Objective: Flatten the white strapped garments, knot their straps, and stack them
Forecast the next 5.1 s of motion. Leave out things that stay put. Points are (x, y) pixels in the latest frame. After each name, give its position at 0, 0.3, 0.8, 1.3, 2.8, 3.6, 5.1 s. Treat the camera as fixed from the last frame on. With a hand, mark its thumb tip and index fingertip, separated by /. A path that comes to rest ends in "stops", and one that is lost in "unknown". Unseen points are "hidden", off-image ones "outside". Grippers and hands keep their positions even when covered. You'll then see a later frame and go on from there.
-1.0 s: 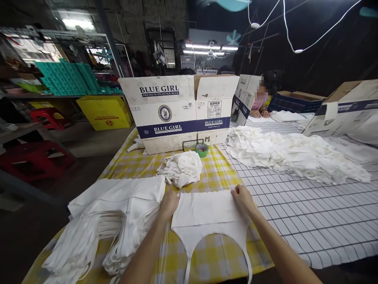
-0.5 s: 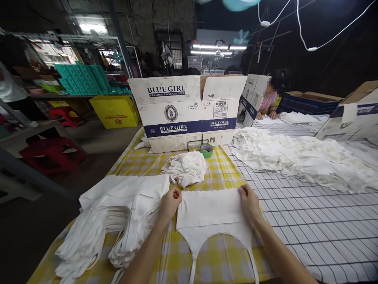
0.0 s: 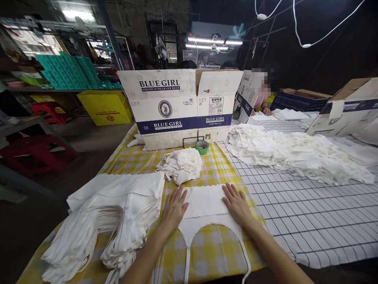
left hand: (184, 201)/(185, 188) (178, 204)/(176, 192) (174, 193)/(173, 194) (199, 199)/(202, 188) (224, 213)/(226, 199) (246, 220)/(246, 233) (221, 205)/(221, 205)
right hand: (226, 196)/(225, 185) (240, 196)/(239, 188) (234, 184)/(234, 186) (252, 260)/(255, 275) outside (251, 222)/(244, 212) (222, 201)/(222, 202)

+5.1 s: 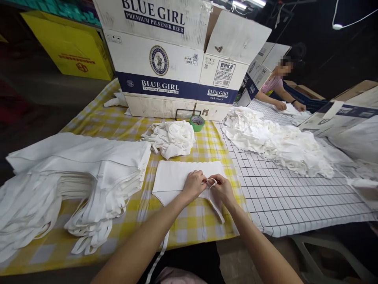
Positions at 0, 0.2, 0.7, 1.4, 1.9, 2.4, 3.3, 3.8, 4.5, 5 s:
white strapped garment: (188, 180) (187, 180) (187, 180) (189, 180) (190, 181) (192, 184) (188, 187) (180, 193) (185, 186) (188, 187)
left hand: (207, 183)/(208, 183) (208, 182)/(208, 183) (208, 183)/(208, 183) (209, 187)/(208, 185) (202, 190)/(208, 184) (165, 201)/(174, 187) (166, 202)/(175, 190) (181, 220)/(192, 210) (177, 206)/(180, 220) (176, 193)/(178, 188)
right hand: (210, 180)/(209, 181) (210, 181)/(208, 181) (214, 183)/(207, 183) (215, 191)/(210, 189) (236, 206)/(228, 200) (174, 278)/(168, 266) outside (203, 241)/(198, 238) (188, 207)/(185, 210) (183, 191)/(184, 194)

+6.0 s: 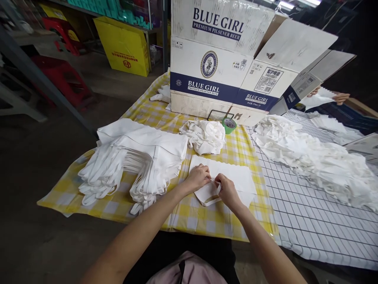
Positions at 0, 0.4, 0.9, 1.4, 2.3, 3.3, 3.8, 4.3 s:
left hand: (211, 181)/(211, 180) (211, 180)/(211, 181) (211, 180)/(211, 181) (211, 181)/(212, 181) (204, 182)/(212, 180) (204, 178)/(212, 176) (201, 199)/(207, 182) (202, 195)/(207, 182)
right hand: (221, 185)/(217, 185) (222, 184)/(217, 184) (220, 183)/(215, 183) (216, 181)/(214, 180) (220, 230)/(215, 229) (220, 243)/(215, 225) (241, 201)/(240, 187) (252, 197)/(247, 186)

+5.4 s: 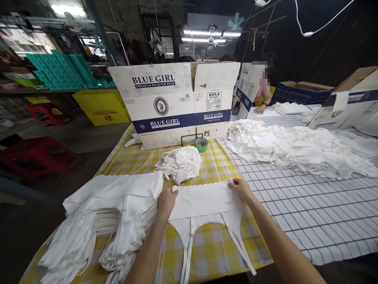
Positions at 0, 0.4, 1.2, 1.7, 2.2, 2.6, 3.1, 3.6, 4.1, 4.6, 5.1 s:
white strapped garment: (204, 204) (191, 206) (111, 202) (118, 196) (112, 195) (103, 198) stops
white strapped garment: hidden hidden hidden hidden (179, 161) (178, 165) (185, 169) (186, 173) (212, 140) (222, 213) (202, 227)
left hand: (177, 190)/(174, 194) (151, 207)/(149, 210) (80, 185)/(82, 187) (92, 179)/(91, 180) (120, 176)/(118, 166) (168, 166)/(171, 156) (163, 159)/(168, 159) (180, 176)/(180, 167) (197, 203)/(199, 182) (204, 195)/(211, 191) (183, 207)/(188, 213)
right hand: (230, 183)/(235, 187) (234, 188)/(238, 195) (151, 179)/(155, 182) (157, 175)/(159, 179) (175, 161)/(177, 158) (183, 158)/(185, 163) (190, 183)/(195, 183) (188, 149)/(190, 156) (250, 85)/(244, 94) (230, 154)/(224, 163) (236, 190)/(237, 194)

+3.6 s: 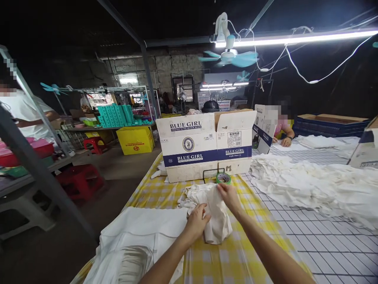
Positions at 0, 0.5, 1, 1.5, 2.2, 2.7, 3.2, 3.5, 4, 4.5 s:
white strapped garment: (217, 213) (252, 184) (274, 273) outside outside outside outside outside outside outside
left hand: (209, 215)/(209, 205) (231, 257)/(230, 226) (244, 244)/(250, 240) (224, 256)/(228, 266) outside outside (203, 260)/(208, 265) (229, 253)/(232, 238) (260, 269)/(259, 277) (226, 245)/(218, 253)
right hand: (218, 186)/(220, 193) (282, 144)/(277, 148) (274, 200)/(268, 209) (282, 244)/(284, 250) outside (325, 274)/(317, 273) outside outside (286, 259)/(286, 265) (282, 277)/(272, 258)

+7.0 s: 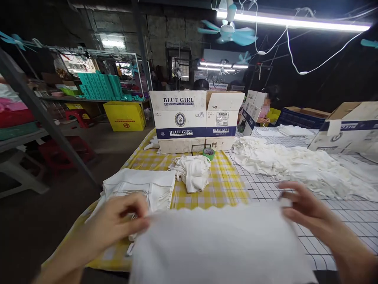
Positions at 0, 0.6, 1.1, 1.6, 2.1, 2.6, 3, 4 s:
white strapped garment: hidden (210, 218) (212, 213) (211, 212) (210, 213) (209, 213) (211, 209) (208, 207)

